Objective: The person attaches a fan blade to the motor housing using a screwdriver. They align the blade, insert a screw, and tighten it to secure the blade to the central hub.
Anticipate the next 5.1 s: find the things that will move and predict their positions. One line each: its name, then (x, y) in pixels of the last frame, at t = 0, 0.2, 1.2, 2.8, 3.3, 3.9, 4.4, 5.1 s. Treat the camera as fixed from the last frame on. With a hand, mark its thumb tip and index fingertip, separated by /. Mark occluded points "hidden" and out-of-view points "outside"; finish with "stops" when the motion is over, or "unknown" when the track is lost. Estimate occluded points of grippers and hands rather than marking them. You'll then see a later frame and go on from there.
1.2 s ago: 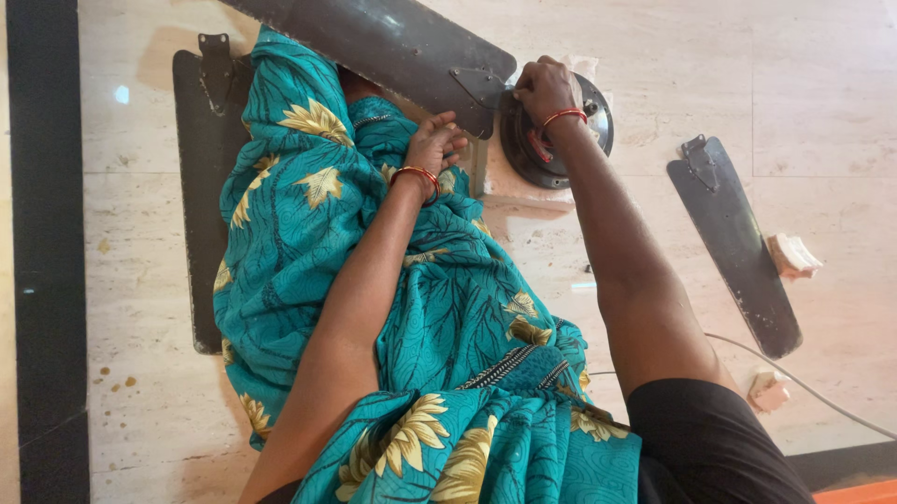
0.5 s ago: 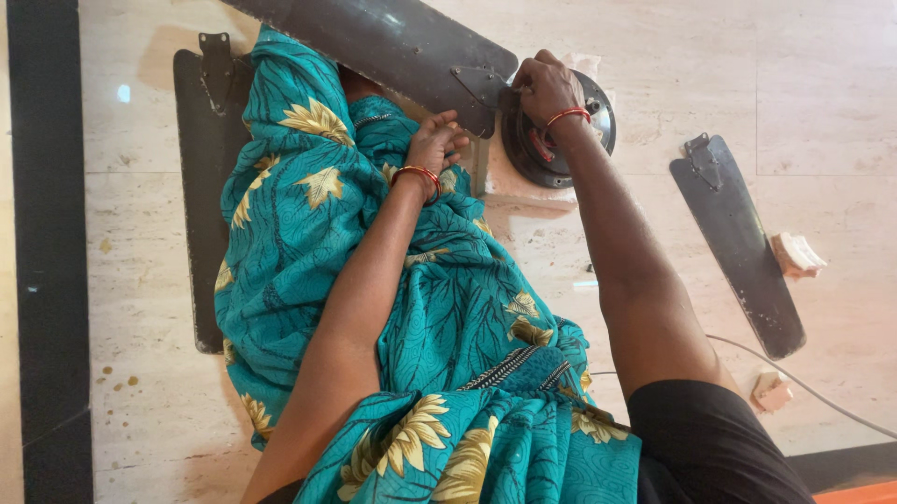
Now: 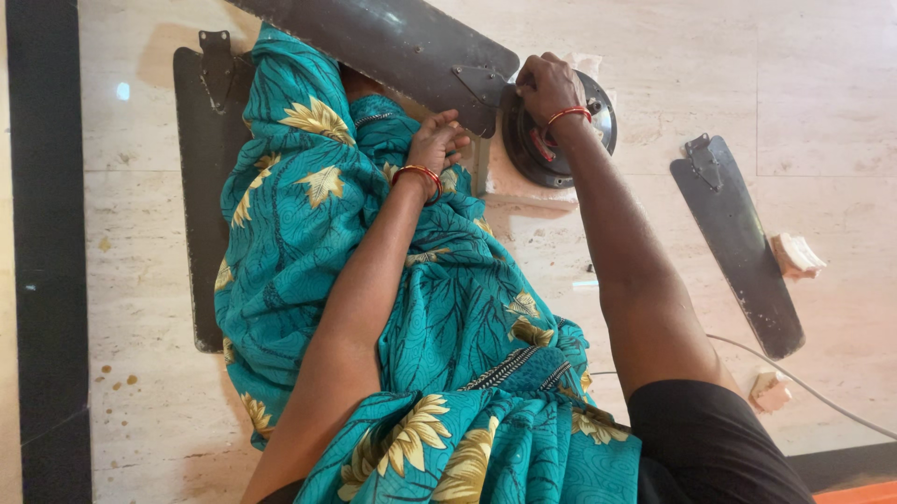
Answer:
dark metal fan blade: (345, 18) (346, 17) (345, 19) outside stops
small dark screw: hidden hidden hidden hidden hidden (535, 72) (521, 86) (535, 50)
left hand: (456, 124)/(456, 113) (456, 123)/(456, 113) (455, 123)/(456, 114) (449, 131)/(445, 111) (341, 223)/(303, 156) unknown
right hand: (522, 90)/(523, 84) (517, 90)/(525, 83) (513, 96)/(520, 88) (515, 92)/(517, 85) (530, 75)/(530, 67) (527, 74)/(528, 68) (521, 88)/(520, 83) (541, 57)/(546, 46)

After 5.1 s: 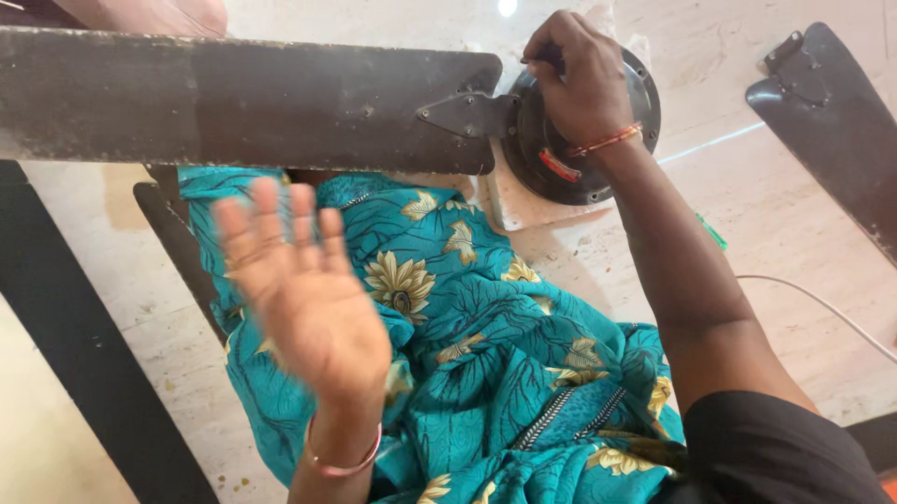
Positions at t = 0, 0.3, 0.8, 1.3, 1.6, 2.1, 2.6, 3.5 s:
dark metal fan blade: (231, 104) (231, 104) (248, 66) (243, 60) (239, 56) (232, 59) (225, 55) (235, 54)
small dark screw: (526, 60) (535, 65) (556, 65) (542, 84) hidden hidden hidden hidden
left hand: (304, 270)/(251, 205) (395, 190)/(376, 180) (396, 144)/(380, 139) (400, 143)/(380, 144) (402, 139)/(383, 137) (406, 138)/(385, 129) (407, 134)/(388, 120) (410, 135)/(392, 122)
right hand: (537, 65)/(539, 53) (541, 65)/(542, 49) (566, 69)/(571, 60) (548, 84)/(552, 74) (537, 85)/(532, 75) (534, 82)/(531, 82) (532, 86)/(531, 83) (521, 97)/(530, 91)

